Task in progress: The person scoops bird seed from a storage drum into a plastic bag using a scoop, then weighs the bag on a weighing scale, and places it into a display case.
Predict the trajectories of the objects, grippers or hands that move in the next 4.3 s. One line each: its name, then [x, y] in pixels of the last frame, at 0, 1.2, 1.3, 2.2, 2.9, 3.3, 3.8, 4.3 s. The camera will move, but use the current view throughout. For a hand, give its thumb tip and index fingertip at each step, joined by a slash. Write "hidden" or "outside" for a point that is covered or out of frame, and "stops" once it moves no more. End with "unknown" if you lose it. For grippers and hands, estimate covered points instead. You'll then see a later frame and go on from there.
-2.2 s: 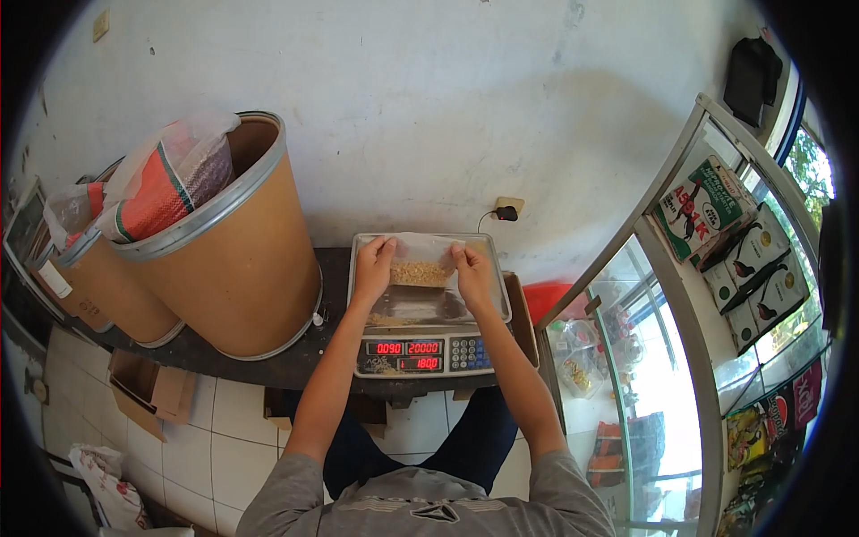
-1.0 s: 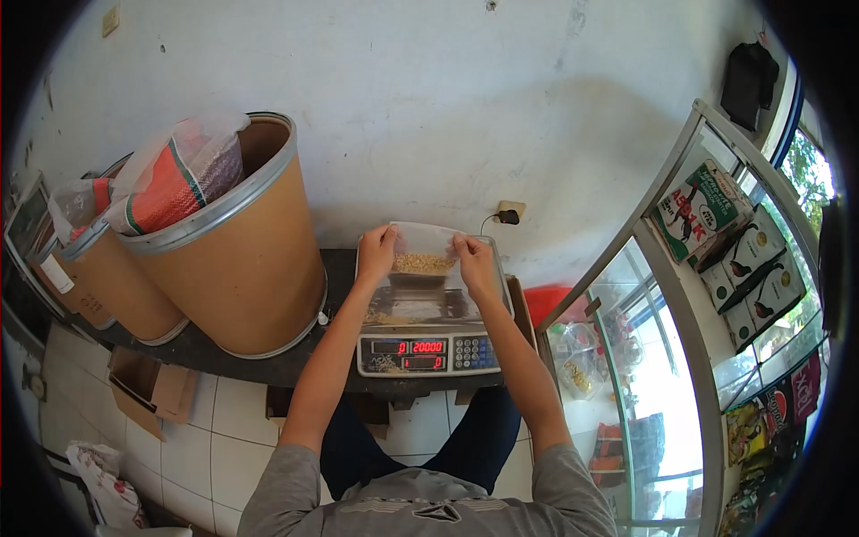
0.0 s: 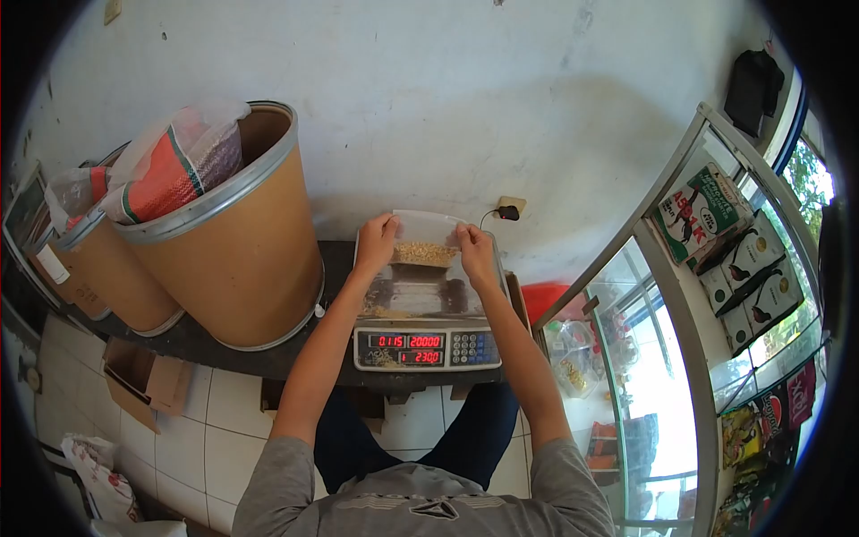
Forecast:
clear plastic bag of bird seed: [424, 244] [428, 277] [428, 280] [427, 303] stops
left hand: [396, 218]/[396, 227] [398, 276]/[396, 287] [397, 282]/[397, 290] [398, 339]/[395, 337] [398, 332]/[396, 323] [402, 345]/[406, 341] [401, 353]/[404, 334] [402, 347]/[406, 333]
right hand: [461, 226]/[454, 236] [461, 285]/[462, 294] [461, 290]/[462, 298] [470, 335]/[468, 341] [470, 330]/[473, 324] [465, 334]/[466, 324] [462, 343]/[456, 325] [460, 343]/[454, 329]

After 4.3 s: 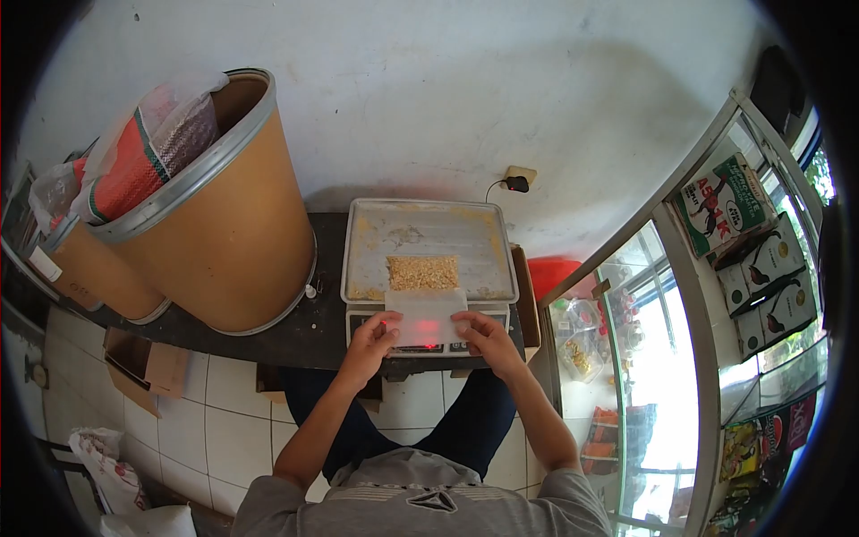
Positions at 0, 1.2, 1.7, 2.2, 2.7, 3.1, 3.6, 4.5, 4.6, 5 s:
left hand: [397, 335]/[401, 319] [391, 331]/[399, 316] [386, 321]/[394, 316] [381, 318]/[390, 314] [385, 314]/[385, 306] [389, 320]/[396, 307] [395, 330]/[400, 313] [388, 319]/[394, 312] stops
right hand: [460, 331]/[454, 315] [474, 333]/[465, 309] [483, 322]/[469, 309] [480, 318]/[470, 310] [469, 310]/[472, 306] [467, 315]/[467, 299] [464, 329]/[460, 306] [471, 321]/[468, 315] stops

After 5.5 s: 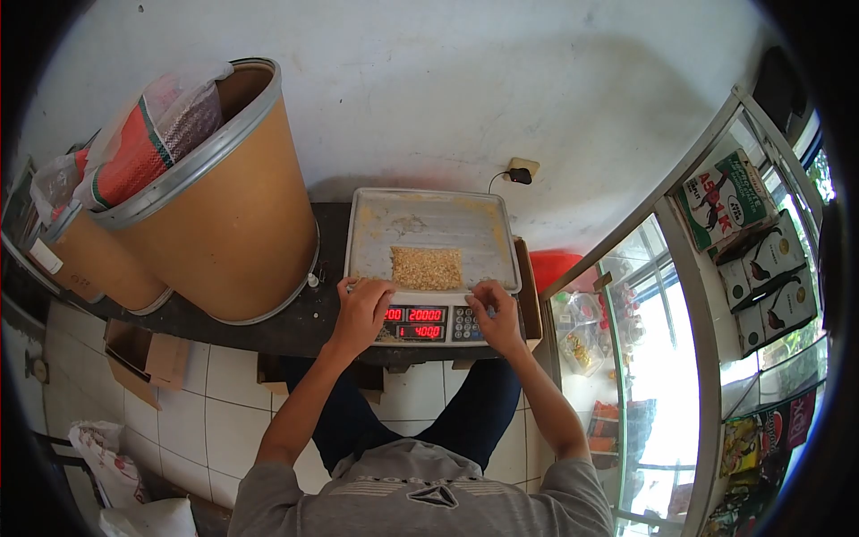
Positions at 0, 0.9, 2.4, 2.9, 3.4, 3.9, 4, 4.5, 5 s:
left hand: [387, 295]/[393, 290] [393, 300]/[398, 291] [393, 309]/[402, 305] [397, 306]/[403, 301] [402, 302]/[410, 295] [408, 300]/[410, 294] [407, 299]/[409, 294] [402, 300]/[405, 295] [390, 303]/[399, 302]
right hand: [471, 299]/[476, 292] [461, 308]/[461, 293] [467, 316]/[459, 305] [461, 307]/[462, 303] [461, 299]/[463, 297] [456, 301]/[458, 292] [456, 306]/[455, 293] [467, 308]/[454, 294] [473, 313]/[461, 301]

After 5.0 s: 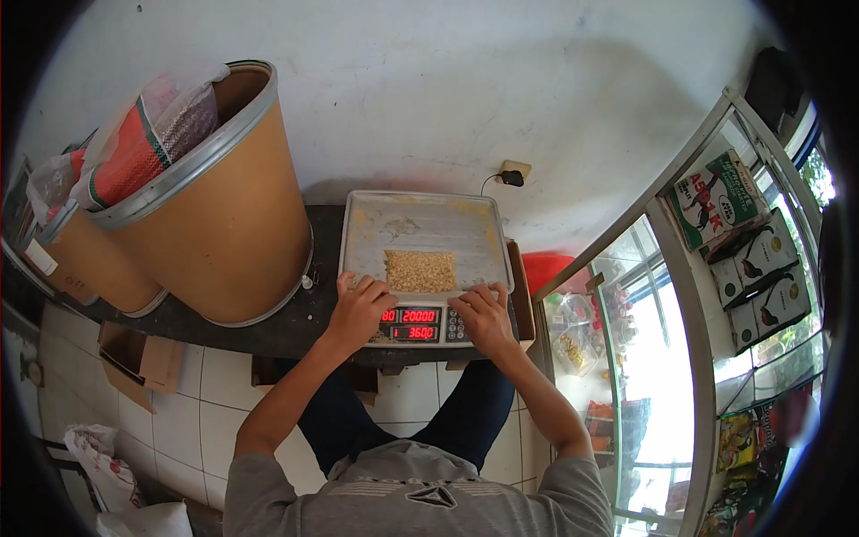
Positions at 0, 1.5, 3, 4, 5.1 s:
right hand: [466, 314]/[454, 302] [455, 314]/[449, 306] [456, 299]/[454, 295] [461, 305]/[450, 294] [459, 306]/[457, 301]

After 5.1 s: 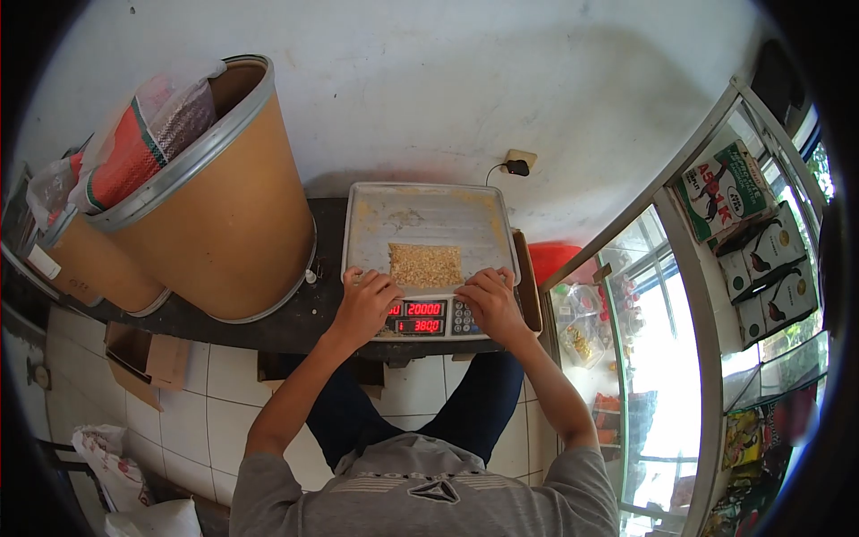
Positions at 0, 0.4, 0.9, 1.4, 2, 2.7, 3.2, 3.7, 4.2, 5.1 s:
clear plastic bag of bird seed: [425, 268] [424, 269] [425, 266] [430, 234] [428, 233] [427, 236] stops
left hand: [396, 300]/[399, 299] [394, 290]/[401, 286] [402, 290]/[403, 283] [407, 216]/[406, 212] [405, 218]/[401, 217] [401, 221]/[397, 220] [397, 213]/[398, 216] [401, 230]/[399, 224] [397, 224]/[395, 222] [396, 219]/[396, 225]
right hand: [465, 299]/[463, 294] [464, 295]/[464, 289] [460, 289]/[463, 281] [462, 220]/[463, 219] [462, 221]/[461, 220] [462, 227]/[464, 223] [461, 224]/[463, 224] [455, 220]/[459, 223] [460, 230]/[459, 228] [462, 229]/[464, 227]

